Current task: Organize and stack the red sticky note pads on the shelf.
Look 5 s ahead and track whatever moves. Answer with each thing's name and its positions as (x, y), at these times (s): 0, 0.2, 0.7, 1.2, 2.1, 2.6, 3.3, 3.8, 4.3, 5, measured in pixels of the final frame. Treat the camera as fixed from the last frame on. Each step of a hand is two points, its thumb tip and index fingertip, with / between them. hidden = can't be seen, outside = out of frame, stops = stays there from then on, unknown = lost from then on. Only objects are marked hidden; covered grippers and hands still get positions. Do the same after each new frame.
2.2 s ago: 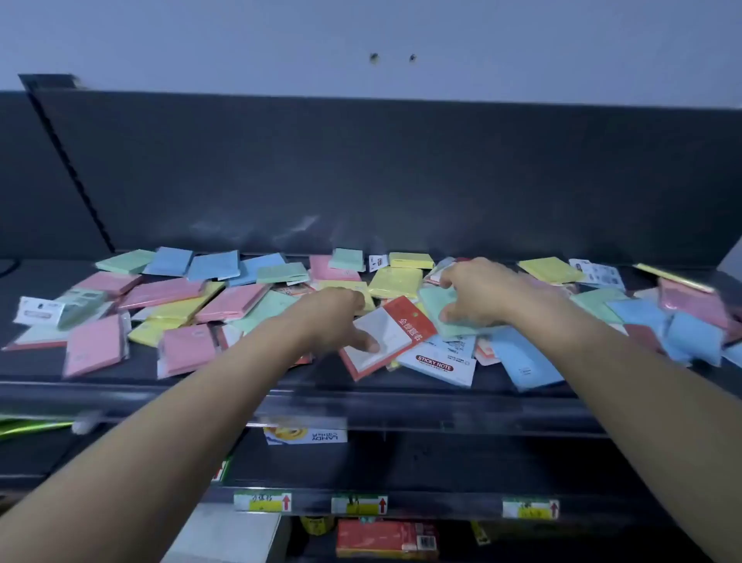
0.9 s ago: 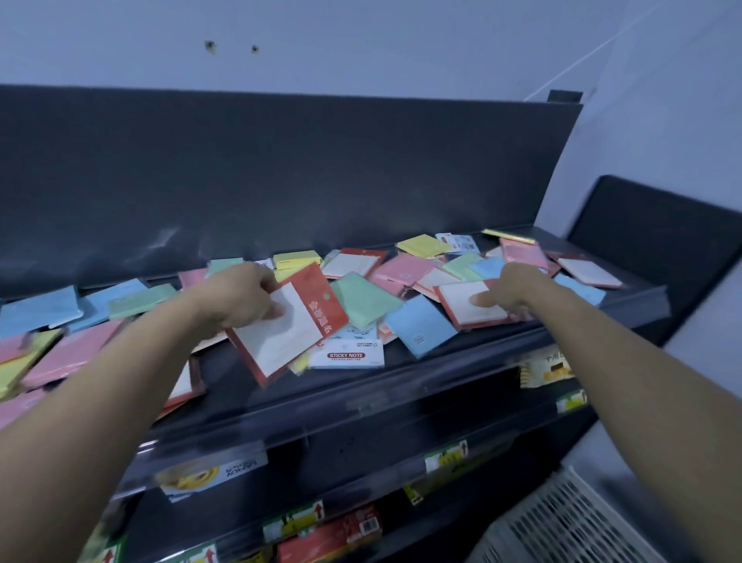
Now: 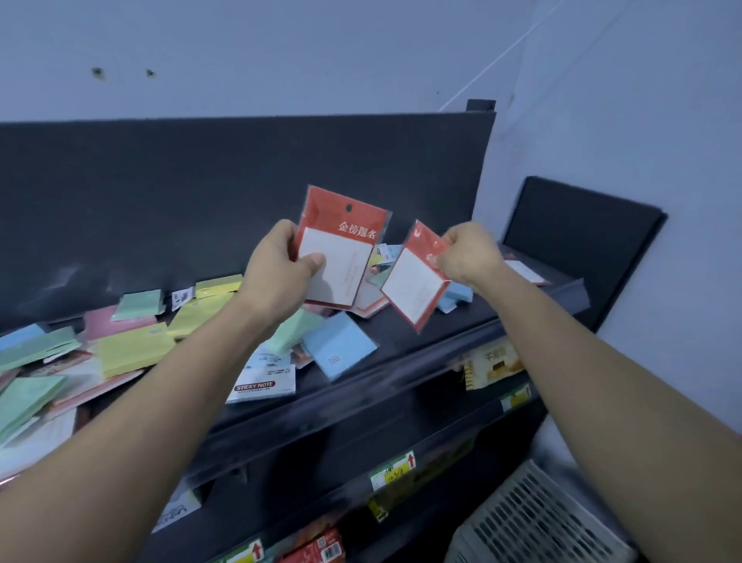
red and white sticky note pack: (339, 248) (415, 240) outside hidden outside outside outside outside outside outside
red and white sticky note pack: (417, 275) (503, 267) outside hidden outside outside outside outside outside outside
left hand: (315, 248)/(314, 242) (390, 240)/(392, 230) outside outside outside outside outside outside outside outside
right hand: (439, 255)/(444, 264) (520, 250)/(516, 247) unknown

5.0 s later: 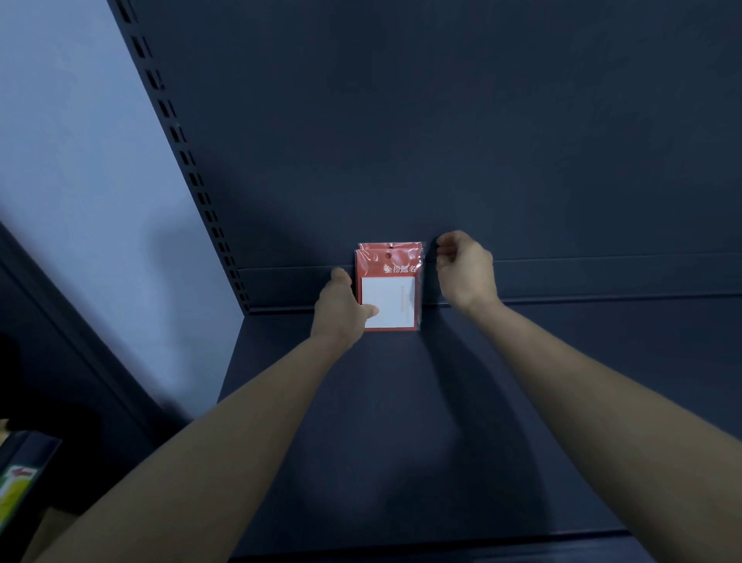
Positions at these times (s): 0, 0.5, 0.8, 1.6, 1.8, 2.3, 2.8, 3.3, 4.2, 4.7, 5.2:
left hand: (375, 308)/(350, 285) (254, 240)/(244, 195) unknown
right hand: (449, 254)/(441, 241) (308, 226)/(307, 172) unknown

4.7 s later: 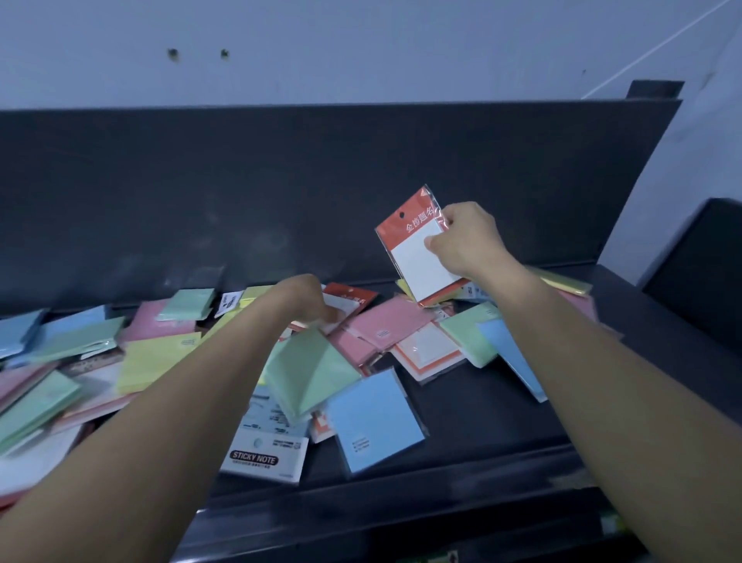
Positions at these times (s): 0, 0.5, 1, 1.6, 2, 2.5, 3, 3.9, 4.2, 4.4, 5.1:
red and white sticky note pack: (422, 246) (448, 245) outside hidden hidden hidden hidden hidden hidden hidden hidden
red and white sticky note pack: (337, 306) (340, 287) (693, 299) hidden hidden hidden hidden hidden hidden hidden hidden
left hand: (341, 313)/(313, 310) (324, 272)/(320, 275) (639, 291)/(630, 278) unknown
right hand: (439, 238)/(437, 237) (472, 234)/(466, 232) outside unknown

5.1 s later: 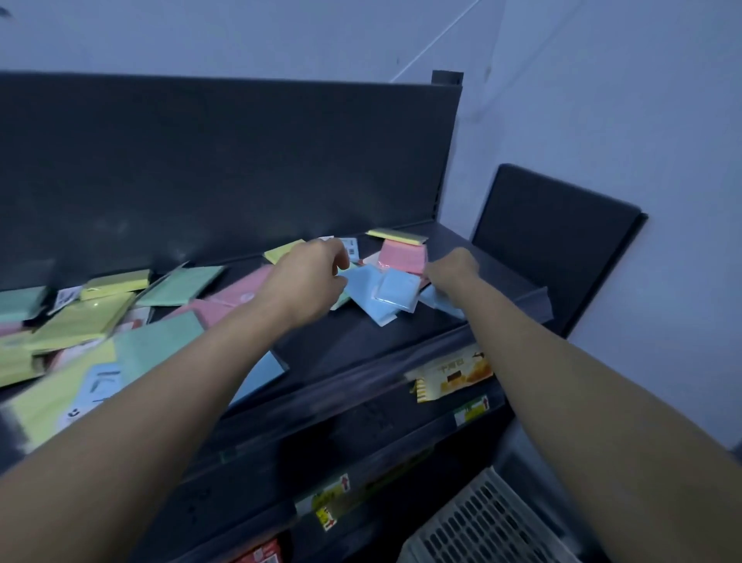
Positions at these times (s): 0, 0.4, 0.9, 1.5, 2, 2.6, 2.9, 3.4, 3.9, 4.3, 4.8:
red and white sticky note pack: (449, 289) (421, 277) (408, 252) (357, 217) (184, 250) (308, 255) (318, 239) (281, 226) (277, 225) (295, 224) (286, 209)
white note pad with orange border: (293, 305) (293, 305) (293, 305) (293, 305) (293, 305) (293, 305) (298, 297) (277, 301) (279, 299) (282, 305) (251, 288)
left hand: (339, 273)/(343, 262) (355, 265)/(355, 255) (369, 256)/(366, 247) (313, 254)/(317, 235) (105, 307)/(110, 288) (295, 314)/(279, 296) (292, 317)/(278, 293) (242, 296)/(252, 290) (254, 300)/(251, 314) (280, 309)/(251, 290) (238, 293)/(210, 294)
right hand: (433, 274)/(430, 277) (420, 280)/(422, 271) (426, 249)/(429, 240) (359, 175)/(351, 177) (171, 194)/(175, 192) (320, 228)/(301, 217) (339, 210)/(330, 213) (293, 192)/(278, 188) (292, 191)/(269, 184) (309, 193)/(289, 184) (290, 181)/(281, 162)

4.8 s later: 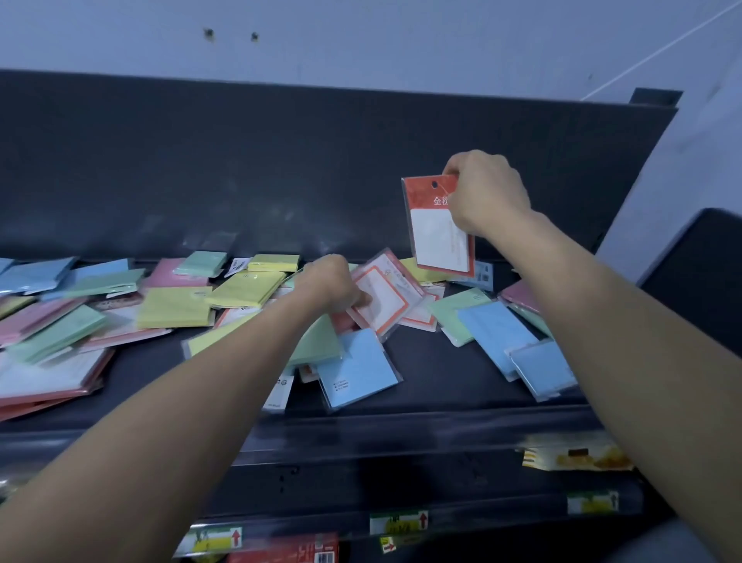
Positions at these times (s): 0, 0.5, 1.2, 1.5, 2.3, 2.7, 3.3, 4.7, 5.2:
red and white sticky note pack: (439, 225) (409, 238) (377, 236) (390, 245) (328, 236) (148, 239) (103, 228) outside (72, 256)
red and white sticky note pack: (46, 375) (46, 375) (46, 375) (46, 375) (46, 375) (46, 375) (46, 375) outside outside
white note pad with orange border: (381, 294) (358, 290) (303, 295) (297, 294) (281, 292) (244, 295) stops
left hand: (369, 296)/(347, 292) (341, 283)/(333, 280) (288, 286)/(293, 273) (326, 309)/(351, 301) (280, 276)/(291, 265) (55, 294)/(80, 282) (47, 331)/(67, 309) outside outside
right hand: (450, 197)/(444, 177) (426, 204)/(414, 191) (392, 207)/(384, 191) (409, 212)/(398, 200) (349, 201)/(329, 190) (169, 193)/(140, 186) (105, 188)/(99, 176) (5, 230)/outside (97, 201)/(73, 188)

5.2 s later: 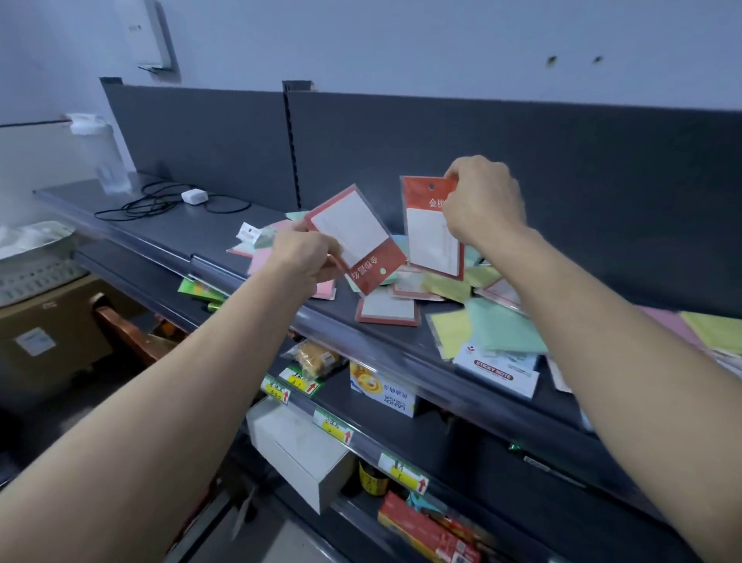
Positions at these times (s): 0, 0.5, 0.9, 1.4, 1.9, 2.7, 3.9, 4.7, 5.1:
red and white sticky note pack: (432, 228) (699, 268) hidden hidden hidden hidden hidden hidden hidden
red and white sticky note pack: (356, 239) (579, 274) outside hidden hidden hidden hidden hidden hidden
left hand: (335, 249)/(337, 230) (549, 242)/(542, 226) outside unknown
right hand: (468, 193)/(450, 182) outside unknown

